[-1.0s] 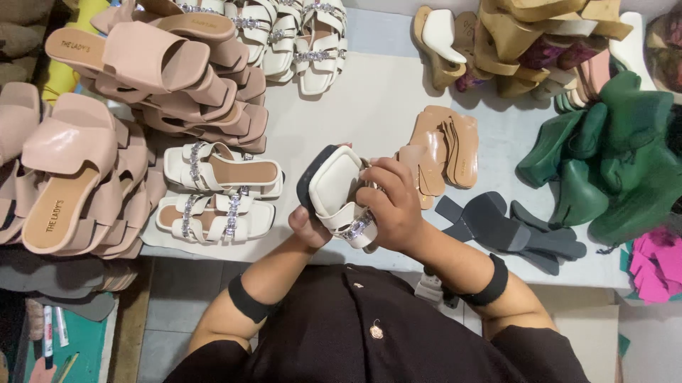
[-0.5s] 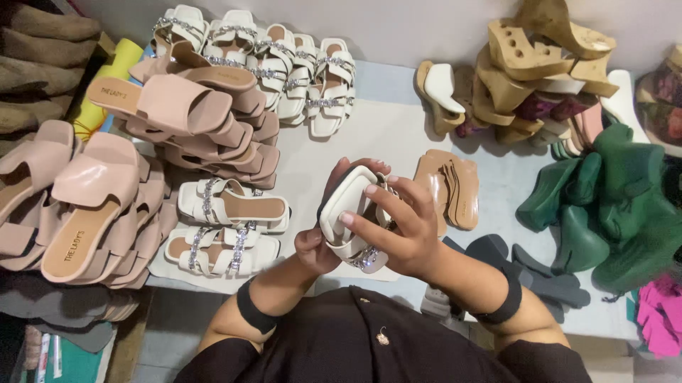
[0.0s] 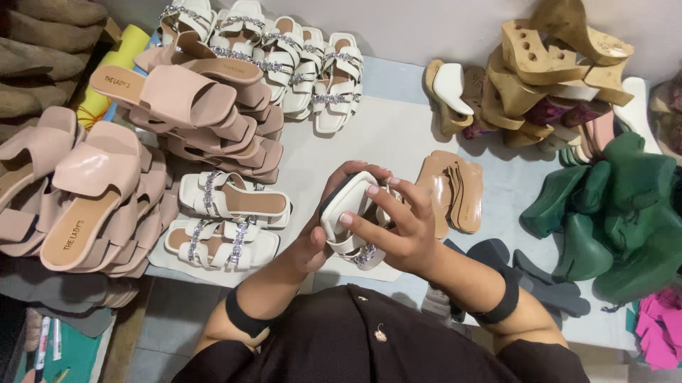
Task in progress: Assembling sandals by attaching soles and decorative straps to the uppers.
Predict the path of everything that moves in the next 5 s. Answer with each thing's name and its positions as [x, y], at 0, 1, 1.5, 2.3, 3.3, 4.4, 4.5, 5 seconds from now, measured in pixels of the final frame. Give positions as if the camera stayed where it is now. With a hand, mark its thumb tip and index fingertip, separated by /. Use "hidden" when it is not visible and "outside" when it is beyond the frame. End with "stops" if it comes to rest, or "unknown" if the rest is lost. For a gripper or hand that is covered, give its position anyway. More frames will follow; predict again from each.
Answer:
white rhinestone sandal with black sole: [355, 219] [316, 194] [324, 192] [346, 189] [354, 168] [349, 191] [346, 193] [360, 197]
left hand: [310, 232]/[366, 164] [270, 175]/[275, 130] [283, 178]/[275, 132] [323, 175]/[301, 135] [327, 162]/[309, 153] [313, 172]/[300, 169] [311, 177]/[299, 174] [331, 180]/[313, 160]
right hand: [347, 227]/[342, 220] [369, 230]/[386, 154] [357, 232]/[364, 183] [367, 222]/[359, 185] [392, 192]/[390, 163] [371, 191]/[363, 167] [371, 194]/[364, 168] [399, 206]/[401, 190]

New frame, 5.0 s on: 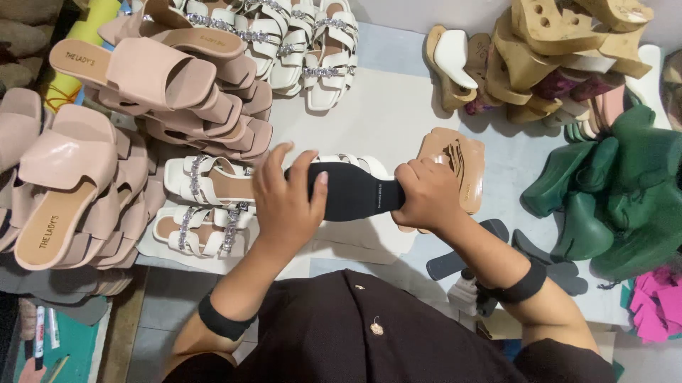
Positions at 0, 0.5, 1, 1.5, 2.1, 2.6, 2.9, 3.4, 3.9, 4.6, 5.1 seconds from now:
white rhinestone sandal with black sole: [357, 191] [364, 189] [368, 210] [351, 241] [271, 253] [277, 279] [279, 260] [287, 222] [274, 221] [285, 173] [260, 168]
left hand: [325, 175]/[303, 152] [344, 194]/[371, 157] [340, 216]/[357, 207] [315, 240]/[310, 230] [215, 230]/[218, 232] [250, 231]/[240, 247] [240, 215]/[236, 218] [280, 226]/[273, 215] [234, 226]/[227, 203] [203, 185]/[177, 164] [209, 185]/[188, 167]
right hand: [399, 197]/[402, 182] [396, 197]/[399, 183] [407, 222]/[408, 208] [381, 255]/[387, 239] [319, 249]/[324, 245] [260, 269]/[248, 246] [283, 238]/[284, 235] [310, 196]/[302, 179] [314, 189]/[320, 187] [329, 158]/[324, 164] [292, 151]/[290, 158]

